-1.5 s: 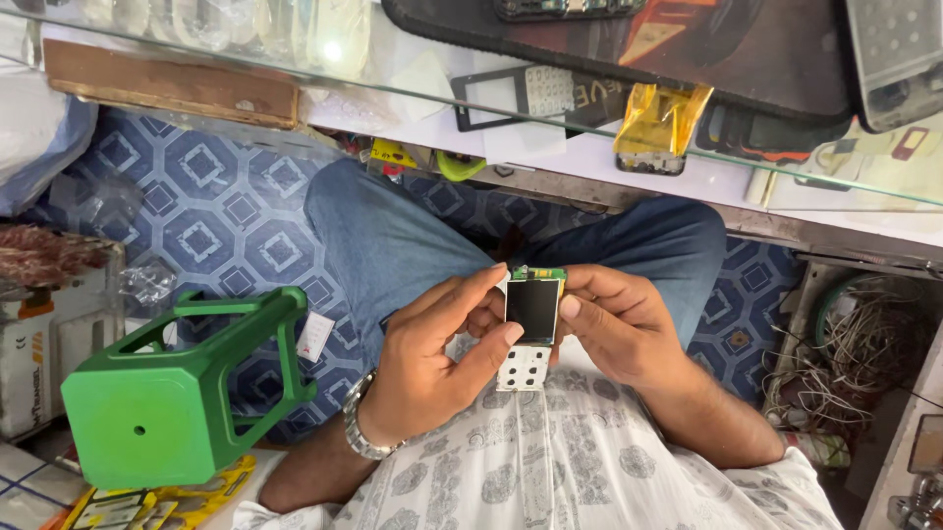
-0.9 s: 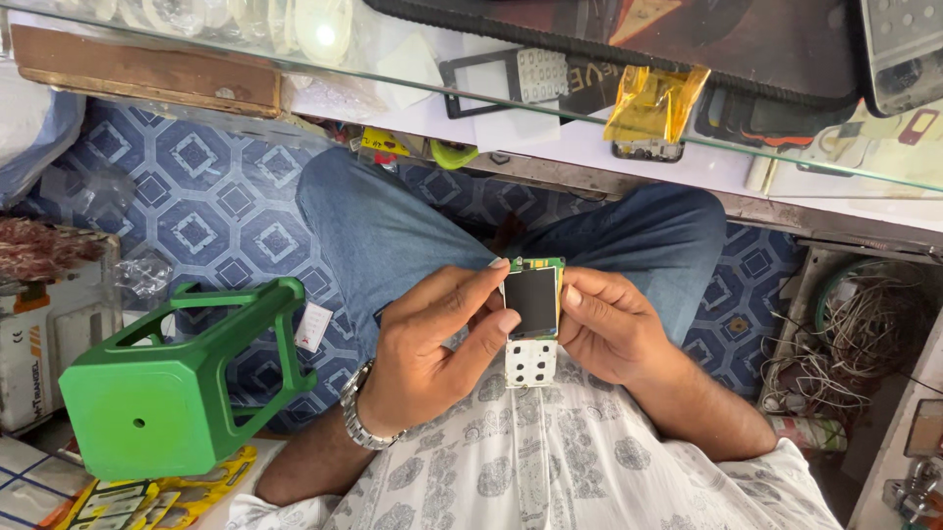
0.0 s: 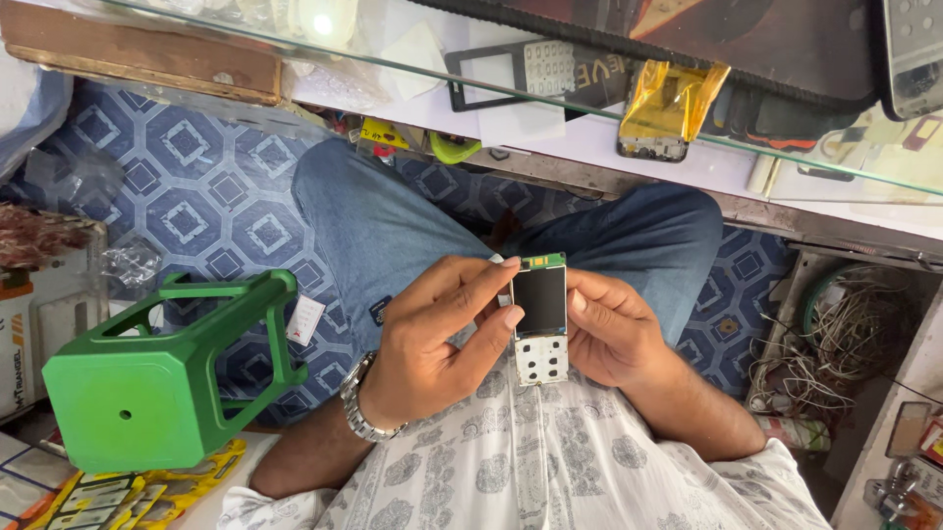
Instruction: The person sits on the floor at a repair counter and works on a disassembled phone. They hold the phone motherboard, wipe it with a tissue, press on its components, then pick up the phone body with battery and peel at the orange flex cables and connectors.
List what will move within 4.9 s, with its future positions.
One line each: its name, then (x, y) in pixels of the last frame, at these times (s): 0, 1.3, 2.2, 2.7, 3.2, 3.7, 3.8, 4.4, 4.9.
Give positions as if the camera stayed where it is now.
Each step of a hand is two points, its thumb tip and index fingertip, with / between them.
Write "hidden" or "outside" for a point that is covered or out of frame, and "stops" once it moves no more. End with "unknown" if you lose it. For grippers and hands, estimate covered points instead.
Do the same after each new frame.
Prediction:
left hand: (512, 317)/(516, 265) (518, 324)/(528, 295) (519, 299)/(526, 275) (518, 287)/(527, 272) (534, 279)/(527, 276) (524, 272)/(527, 262) (525, 273)/(526, 264) (527, 275)/(523, 271) (527, 275)/(523, 271)
right hand: (578, 296)/(533, 275) (563, 326)/(548, 278) (557, 316)/(546, 270) (557, 318)/(546, 269) stops

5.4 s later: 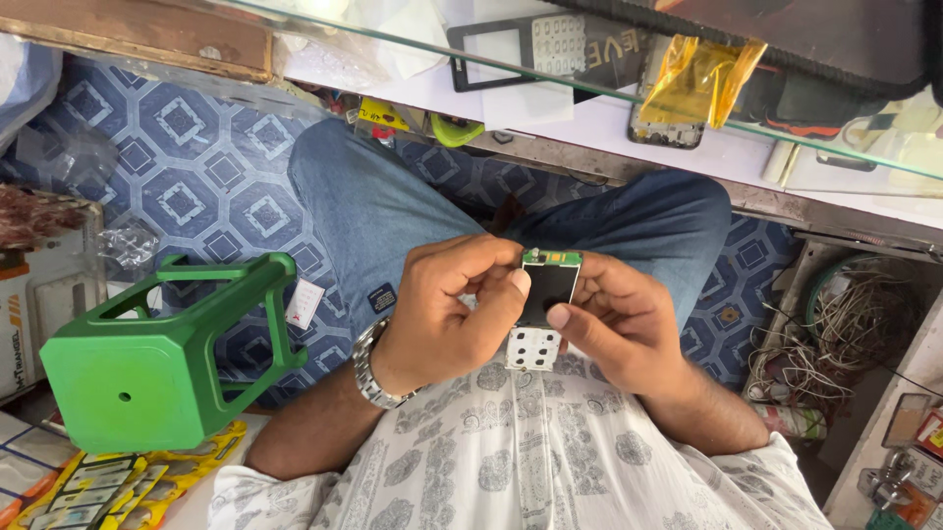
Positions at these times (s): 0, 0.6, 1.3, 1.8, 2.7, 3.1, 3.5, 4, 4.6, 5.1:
green phone motherboard with small screen: (542, 309) (566, 303) (590, 287) (555, 288) (442, 291) (419, 305) (411, 328) (421, 322) (489, 316) (493, 304)
small white tissue: (413, 38) (413, 38) (413, 38) (413, 38) (413, 38) (413, 38) (403, 41) (521, 168) (663, 334) (724, 247)
left hand: (520, 277)/(522, 261) (546, 318)/(543, 248) (533, 370)/(551, 328) (530, 341)/(522, 264) (444, 337)/(425, 257) (424, 350)/(401, 277) (418, 373)/(395, 301) (427, 369)/(407, 291) (489, 363)/(483, 280) (495, 350)/(483, 270)
right hand: (559, 314)/(547, 265) (613, 289)/(550, 239) (647, 259)/(603, 181) (597, 309)/(616, 218) (490, 326)/(505, 250) (455, 87)/(463, 61) outside (556, 169)/(554, 152) (728, 325)/(724, 314) (762, 255)/(754, 251)

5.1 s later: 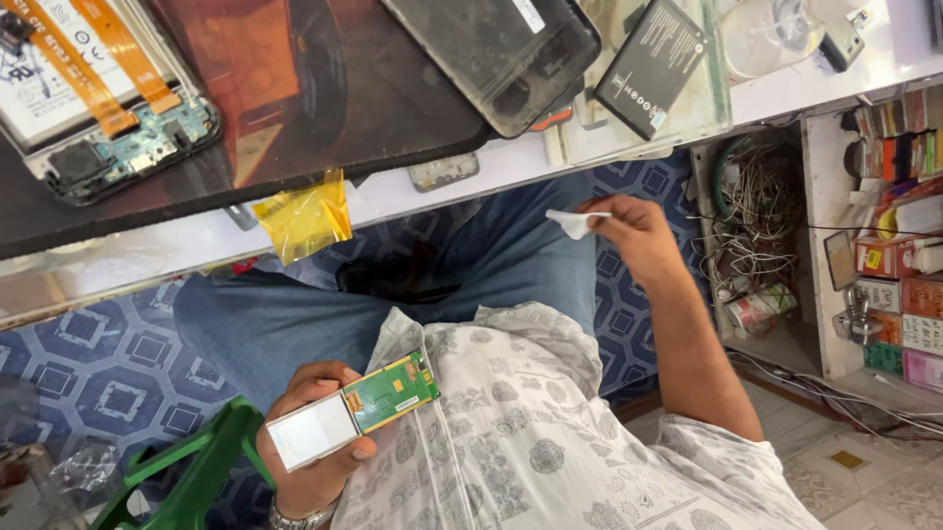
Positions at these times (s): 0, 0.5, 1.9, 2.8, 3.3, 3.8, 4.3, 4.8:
green phone motherboard with small screen: (354, 409) (340, 406) (353, 401) (329, 417) (333, 414) (342, 401) (344, 406) (352, 402)
small white tissue: (573, 222) (631, 223) (590, 247) outside (871, 14) (857, 15) (846, 20) (852, 7)
left hand: (373, 449)/(332, 384) (360, 442)/(320, 379) (370, 435)/(333, 375) (349, 440)/(310, 392) (350, 439)/(315, 388) (365, 431)/(326, 376) (364, 435)/(327, 378) (374, 434)/(336, 377)
right hand: (595, 221)/(588, 220) (674, 206)/(674, 191) (596, 241)/(593, 237) outside outside outside outside/(874, 15) outside

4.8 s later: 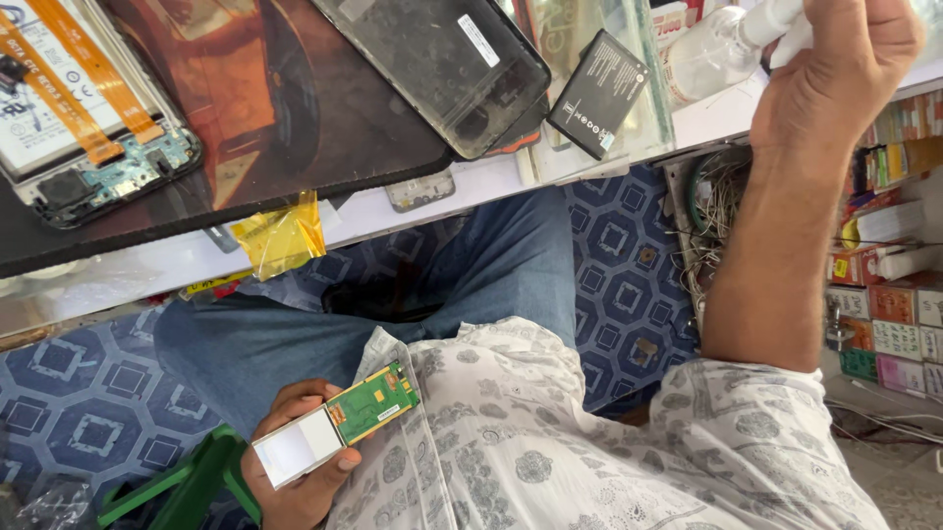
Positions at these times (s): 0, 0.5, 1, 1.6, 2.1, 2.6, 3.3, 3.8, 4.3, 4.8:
green phone motherboard with small screen: (336, 424) (342, 429) (346, 427) (324, 469) (357, 502) (364, 517) outside stops
small white tissue: (791, 38) (858, 29) (462, 352) (427, 388) (366, 502) (356, 518) (355, 521) outside (335, 516) (357, 522)
left hand: (358, 456)/(320, 398) (365, 461)/(320, 404) (369, 463)/(326, 404) (350, 511)/(302, 445) outside/(339, 472) outside/(348, 493) outside/(331, 514) outside/(336, 515) outside/(344, 496) outside/(338, 503)
right hand: outside/(824, 25) (869, 47)/(863, 44) (494, 335)/(469, 339) (461, 379)/(434, 382) (410, 496)/(360, 505) (390, 502)/(346, 511) outside outside (355, 518)/(316, 529) outside

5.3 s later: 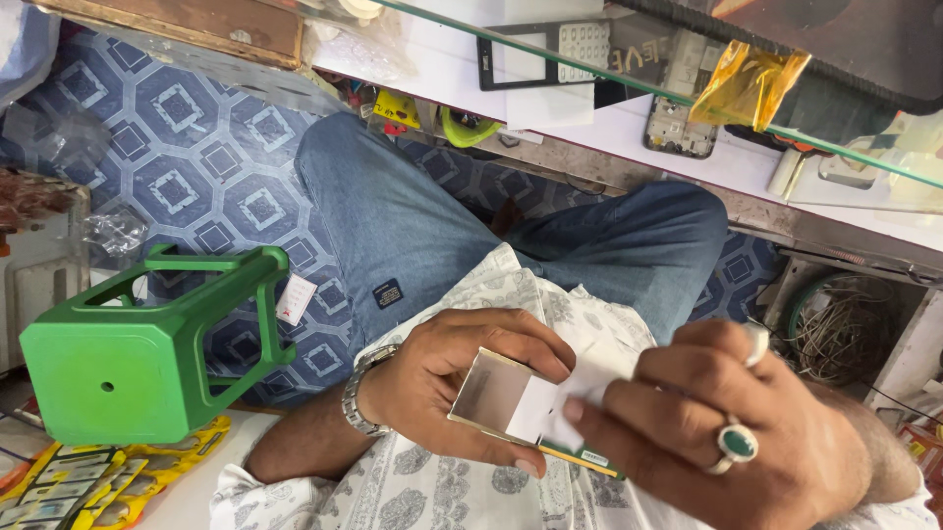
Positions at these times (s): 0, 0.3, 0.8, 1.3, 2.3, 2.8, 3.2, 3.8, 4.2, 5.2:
green phone motherboard with small screen: (548, 417) (549, 416) (548, 403) (548, 403) (544, 409) (543, 434) (551, 449) (532, 384) (527, 315) (530, 336)
small white tissue: (581, 397) (586, 388) (572, 398) (577, 408) (715, 408) (633, 303) (631, 322) (661, 323) (698, 317) (624, 410)
left hand: (529, 475)/(547, 382) (529, 475)/(553, 377) (529, 462)/(552, 364) (529, 462)/(552, 361) (528, 473)/(545, 366) (539, 499)/(532, 393) (543, 514)/(542, 406) (537, 455)/(518, 343) (540, 376)/(512, 279) (541, 399)/(518, 295)
right hand: (640, 448)/(578, 395) (625, 453)/(571, 391) (640, 471)/(584, 407) (649, 489)/(580, 431) (743, 431)/(724, 390) (661, 287)/(644, 272) (653, 326)/(643, 318) (653, 337)/(647, 312) (709, 318)/(734, 305) (611, 445)/(616, 419)

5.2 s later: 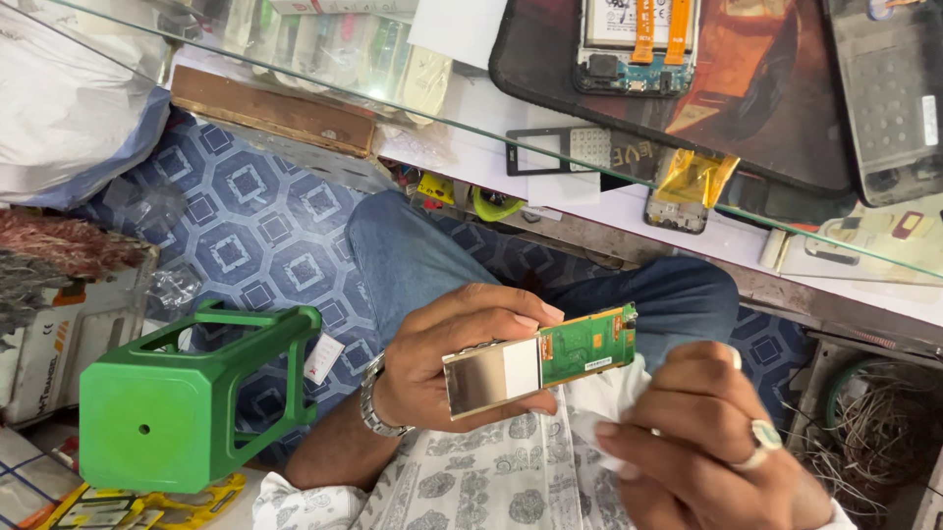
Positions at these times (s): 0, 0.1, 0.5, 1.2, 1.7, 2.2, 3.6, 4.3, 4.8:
green phone motherboard with small screen: (541, 361) (539, 363) (541, 374) (545, 373) (543, 381) (544, 400) (548, 406) stops
small white tissue: (619, 427) (616, 439) (614, 429) (609, 439) (636, 429) (673, 401) (649, 368) stops
left hand: (550, 418)/(532, 325) (549, 421)/(529, 330) (551, 438)/(530, 338) (553, 437)/(539, 335) (553, 444)/(529, 344) (555, 465)/(533, 363) (558, 468)/(534, 380) (556, 471)/(532, 382) (552, 470)/(524, 379)
right hand: (610, 463)/(610, 429) (632, 465)/(633, 435) (650, 431)/(634, 409) (596, 443)/(596, 417) (652, 456)/(660, 430) (665, 405)/(701, 368) (641, 380)/(640, 354) (637, 386)/(636, 365) (628, 384)/(626, 361)

